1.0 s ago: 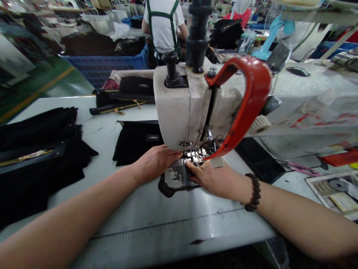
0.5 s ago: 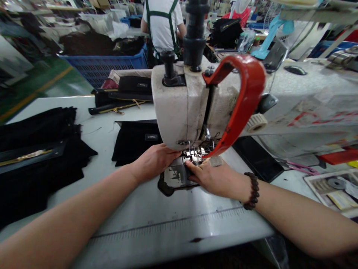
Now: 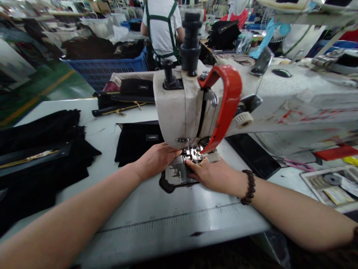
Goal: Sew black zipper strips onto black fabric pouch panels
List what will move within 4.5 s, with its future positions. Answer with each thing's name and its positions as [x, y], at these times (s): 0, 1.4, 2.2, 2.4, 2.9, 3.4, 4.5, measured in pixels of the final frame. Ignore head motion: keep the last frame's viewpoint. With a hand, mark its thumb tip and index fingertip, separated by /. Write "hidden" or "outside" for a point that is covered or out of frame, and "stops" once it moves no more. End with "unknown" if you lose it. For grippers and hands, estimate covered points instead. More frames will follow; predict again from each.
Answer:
black fabric pouch panel with zipper: [144, 142] [172, 205] [169, 201] [169, 200] [170, 203] stops
left hand: [178, 154]/[184, 153] [177, 205]/[186, 184] [174, 252]/[192, 232] [177, 253]/[193, 233] [183, 267]/[198, 243] [187, 265]/[202, 242] [190, 261]/[202, 240]
right hand: [190, 175]/[186, 160] [198, 191]/[193, 181] [208, 251]/[203, 237] [212, 250]/[205, 242] [212, 255]/[209, 256] [213, 256]/[214, 261] [217, 262]/[214, 263]

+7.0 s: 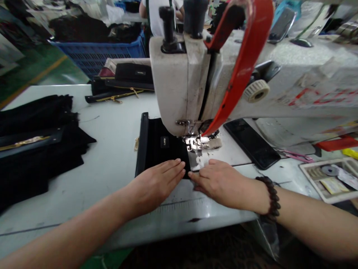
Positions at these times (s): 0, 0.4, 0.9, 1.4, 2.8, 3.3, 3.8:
black fabric pouch panel with zipper: [161, 145] [158, 138] [156, 130] [156, 129] [143, 138] [148, 164] [145, 161]
left hand: [173, 180]/[185, 173] [172, 163]/[183, 158] [174, 153]/[181, 149] [176, 149]/[181, 147] [165, 160]/[171, 151] [183, 185]/[188, 173] [167, 182]/[176, 164]
right hand: [192, 188]/[190, 177] [191, 171]/[187, 161] [190, 166]/[188, 157] [189, 166]/[189, 158] [191, 165]/[187, 155] [192, 164]/[186, 157] [191, 168]/[188, 158]

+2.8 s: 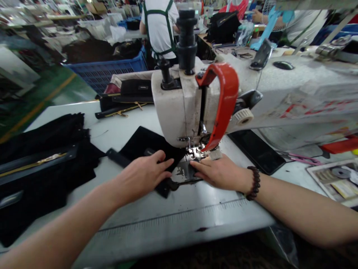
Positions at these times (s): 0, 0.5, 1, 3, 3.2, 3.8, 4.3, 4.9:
black fabric pouch panel with zipper: [148, 149] [154, 175] [151, 172] hidden [151, 175] [154, 178] [152, 178] [151, 182]
left hand: [170, 170]/[175, 160] [188, 194]/[193, 182] [173, 192]/[180, 173] unknown
right hand: [195, 174]/[191, 163] [196, 172]/[190, 165] [195, 176]/[192, 166] [227, 180]/[220, 160] [197, 191]/[194, 186] [197, 194]/[195, 188] [201, 197]/[199, 194] [201, 193]/[193, 185]

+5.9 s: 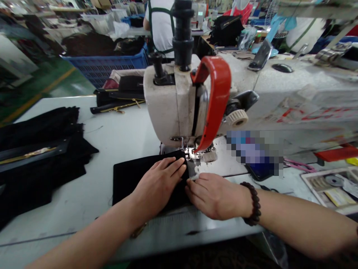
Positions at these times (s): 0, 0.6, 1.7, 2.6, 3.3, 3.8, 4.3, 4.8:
black fabric pouch panel with zipper: [143, 178] [145, 178] [145, 168] [139, 156] [143, 153] [138, 153] [138, 154] [141, 153]
left hand: [177, 178]/[186, 168] [176, 194]/[184, 188] [176, 180]/[187, 172] [178, 163]/[184, 160] [179, 163]/[182, 159] [175, 158]/[179, 152] [175, 158]/[179, 153] [179, 167]/[182, 163]
right hand: [192, 197]/[194, 197] [194, 208]/[195, 201] [193, 184]/[193, 186] [189, 167]/[190, 169] [197, 156]/[200, 156] [192, 163]/[197, 158] [202, 179]/[212, 175] [193, 170]/[190, 164]

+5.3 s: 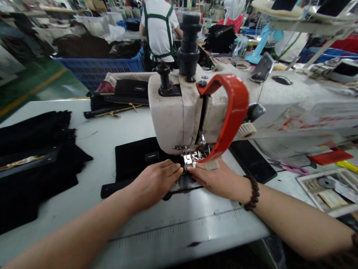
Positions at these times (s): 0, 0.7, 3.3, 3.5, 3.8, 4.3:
black fabric pouch panel with zipper: [141, 161] [141, 159] [143, 154] [143, 153] [142, 151] [123, 246]
left hand: [177, 177]/[183, 171] [178, 176]/[183, 171] [179, 169]/[182, 167] [179, 168]/[182, 166] [177, 165]/[182, 164] [85, 251]/[118, 228]

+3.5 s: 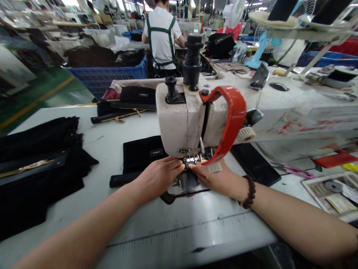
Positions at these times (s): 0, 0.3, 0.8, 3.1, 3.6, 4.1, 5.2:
black fabric pouch panel with zipper: [147, 156] [146, 155] outside [122, 99] stops
black fabric pouch panel with zipper: [32, 171] [32, 171] [32, 171] [24, 181] [37, 180] outside [182, 239]
left hand: [182, 171]/[185, 169] [180, 169]/[185, 167] [98, 248]/[126, 229] outside/[10, 157] [19, 165]/[3, 172] unknown
right hand: [195, 170]/[192, 171] [194, 168]/[191, 169] [206, 258]/[185, 217] unknown

